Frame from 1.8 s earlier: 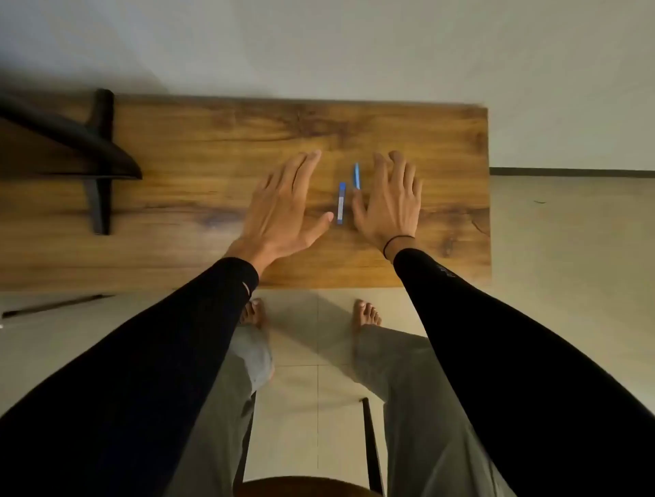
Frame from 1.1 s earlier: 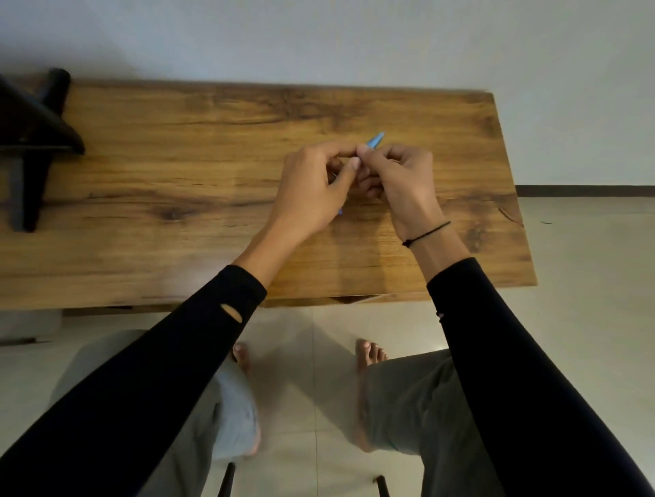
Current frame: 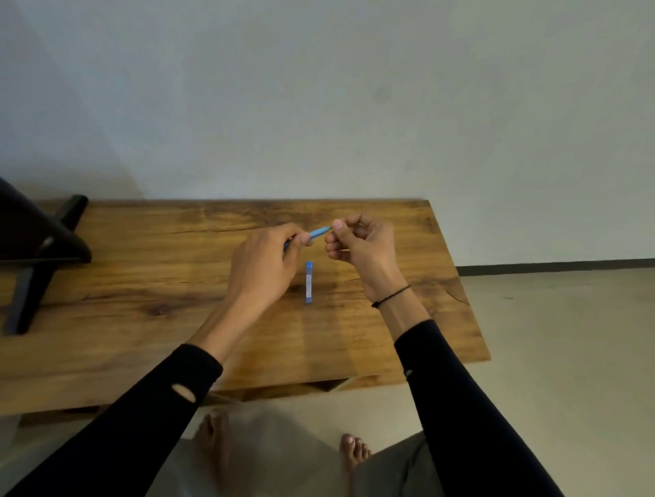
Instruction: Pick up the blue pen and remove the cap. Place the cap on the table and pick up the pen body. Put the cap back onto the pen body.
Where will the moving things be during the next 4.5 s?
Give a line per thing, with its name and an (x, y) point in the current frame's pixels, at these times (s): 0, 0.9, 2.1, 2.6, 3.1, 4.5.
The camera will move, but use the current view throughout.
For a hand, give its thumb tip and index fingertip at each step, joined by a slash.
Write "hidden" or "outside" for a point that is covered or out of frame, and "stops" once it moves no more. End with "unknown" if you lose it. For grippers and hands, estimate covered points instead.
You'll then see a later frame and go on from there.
blue mechanical pencil: (308, 237) (299, 231) (305, 234) (338, 251) (370, 274) (364, 268)
translucent pencil lead case: (309, 284) (309, 284) (309, 284) (309, 284) (309, 284) (301, 250)
small blue lead case cap: (309, 265) (309, 265) (309, 265) (309, 265) (309, 265) (316, 240)
tiny translucent pencil end cap: (332, 227) (335, 253) (335, 253) (335, 253) (335, 253) hidden
left hand: (303, 230)/(307, 239) (305, 230)/(307, 228) (315, 234)/(315, 235) (338, 253)/(327, 269) (325, 274)/(299, 284) (306, 244)/(303, 249)
right hand: (337, 224)/(337, 227) (347, 223)/(344, 221) (327, 221)/(325, 229) (345, 209)/(350, 228) (359, 252)/(381, 245) (321, 237)/(320, 244)

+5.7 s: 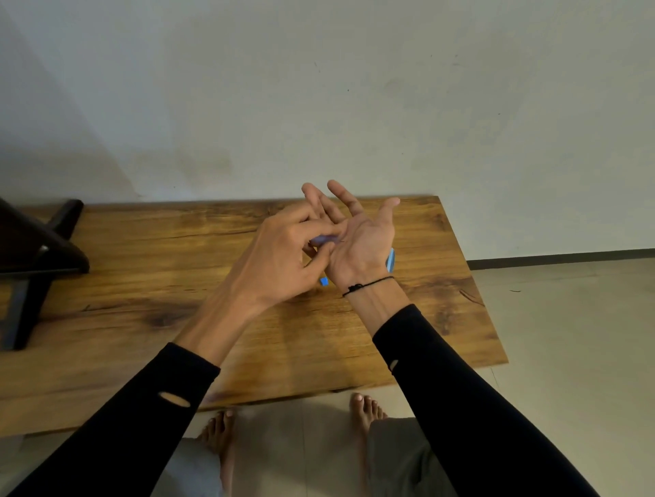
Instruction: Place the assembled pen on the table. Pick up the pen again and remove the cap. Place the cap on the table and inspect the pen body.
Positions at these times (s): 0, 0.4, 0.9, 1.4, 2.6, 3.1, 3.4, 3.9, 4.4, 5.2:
blue mechanical pencil: (390, 273) (390, 273) (390, 273) (390, 273) (390, 273) (390, 273) (402, 278) (328, 248) (298, 239) (303, 242)
translucent pencil lead case: (320, 241) (308, 236) (298, 262) (297, 270) stops
left hand: (326, 245)/(338, 229) (320, 238)/(327, 224) (319, 262)/(321, 264) (314, 266)/(313, 259) (317, 219)/(314, 221) (397, 279)/(370, 287) (387, 276)/(378, 281) (311, 258)/(312, 256) (297, 254)/(300, 248) (299, 252)/(301, 247)
right hand: (395, 194)/(327, 188) (400, 192)/(334, 188) (416, 187)/(348, 179) (412, 185)/(347, 179) (322, 217)/(322, 220) (389, 204)/(394, 207) (399, 208)/(403, 212) (368, 196)/(366, 198) (334, 207)/(333, 206) (328, 217)/(324, 209)

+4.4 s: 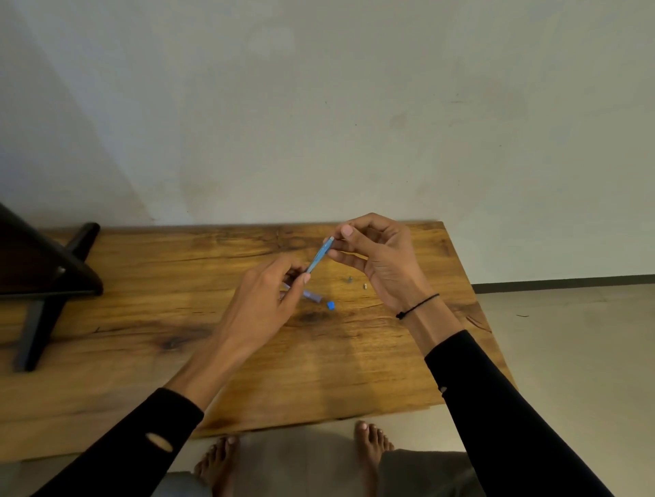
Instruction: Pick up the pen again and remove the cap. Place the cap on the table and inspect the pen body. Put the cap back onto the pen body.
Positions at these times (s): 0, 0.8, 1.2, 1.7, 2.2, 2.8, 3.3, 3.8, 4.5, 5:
blue mechanical pencil: (310, 267) (313, 268) (316, 266) (319, 266) (319, 278) (319, 281) (317, 280) (314, 278) (310, 267) (313, 270)
tiny translucent pencil end cap: (349, 280) (349, 280) (349, 280) (349, 280) (349, 280) (349, 280) hidden hidden hidden (350, 252)
tiny white pencil eraser: (364, 286) (364, 286) (364, 286) (358, 270) (351, 251) (353, 258) (353, 263) (349, 265) (343, 248) hidden
right hand: (342, 233)/(341, 232) (336, 242)/(332, 234) (381, 269)/(367, 271) (367, 285)/(366, 285) (357, 249)/(358, 251) (358, 255)/(356, 253) (365, 261)/(358, 264) (360, 261)/(356, 265) (360, 281)/(353, 282) (357, 251)/(351, 247)

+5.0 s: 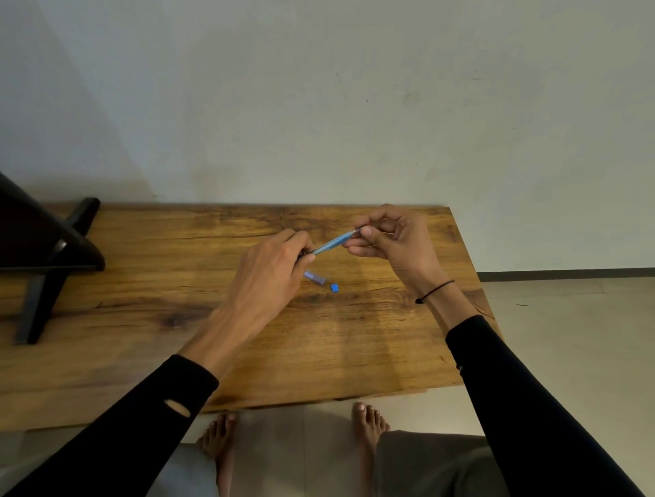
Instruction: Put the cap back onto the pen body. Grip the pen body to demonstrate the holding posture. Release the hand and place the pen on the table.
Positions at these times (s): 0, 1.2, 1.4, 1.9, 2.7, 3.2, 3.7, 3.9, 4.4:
blue mechanical pencil: (320, 249) (446, 113) (506, 24) (483, 47) (466, 59) (463, 55) (393, 120) (371, 171) (367, 227)
tiny translucent pencil end cap: (357, 233) (501, 110) (603, 3) (595, 9) (578, 20) (571, 7) (408, 56) (370, 127) (351, 183)
left hand: (311, 254)/(309, 253) (337, 242)/(338, 233) (333, 237)/(340, 222) (317, 197)/(323, 195) (321, 204)/(327, 200) (320, 204)/(324, 201) (324, 194)/(339, 194) (349, 205)/(356, 205) (366, 240)/(363, 243)
right hand: (364, 232)/(358, 228) (497, 101)/(473, 135) outside/(556, 52) outside/(555, 30) (586, 17)/(527, 28) outside/(530, 36) (399, 62)/(387, 86) (365, 128)/(359, 147) (346, 188)/(350, 202)

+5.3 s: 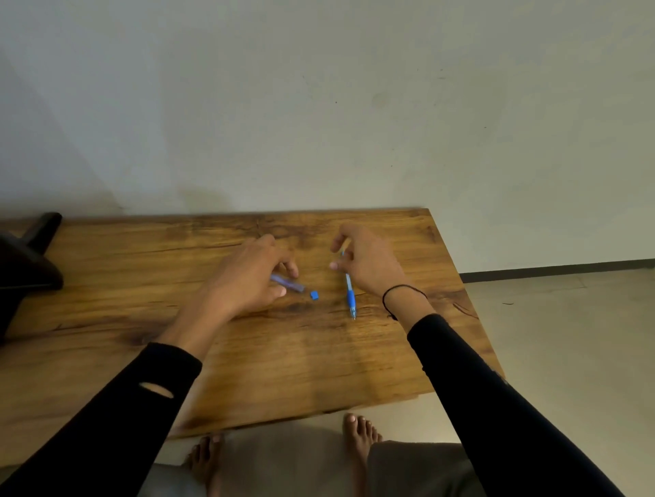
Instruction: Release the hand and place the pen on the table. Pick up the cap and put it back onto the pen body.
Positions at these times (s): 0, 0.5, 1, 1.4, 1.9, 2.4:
translucent pencil lead case: (287, 283) (286, 283) (303, 260) (303, 267) (311, 270) (313, 292)
small blue lead case cap: (314, 295) (317, 291) (317, 250) (316, 263) (321, 253) hidden
tiny translucent pencil end cap: (336, 229) (342, 250) hidden hidden hidden hidden
left hand: (287, 290)/(298, 275) (295, 281)/(292, 275) (301, 259)/(306, 262) (302, 262)/(306, 265) (317, 256)/(319, 260) (314, 282)/(307, 284)
right hand: (332, 267)/(335, 254) (325, 292)/(320, 288) (321, 254)/(320, 247) (322, 263)/(322, 261) (323, 246)/(327, 244) (316, 267)/(313, 268)

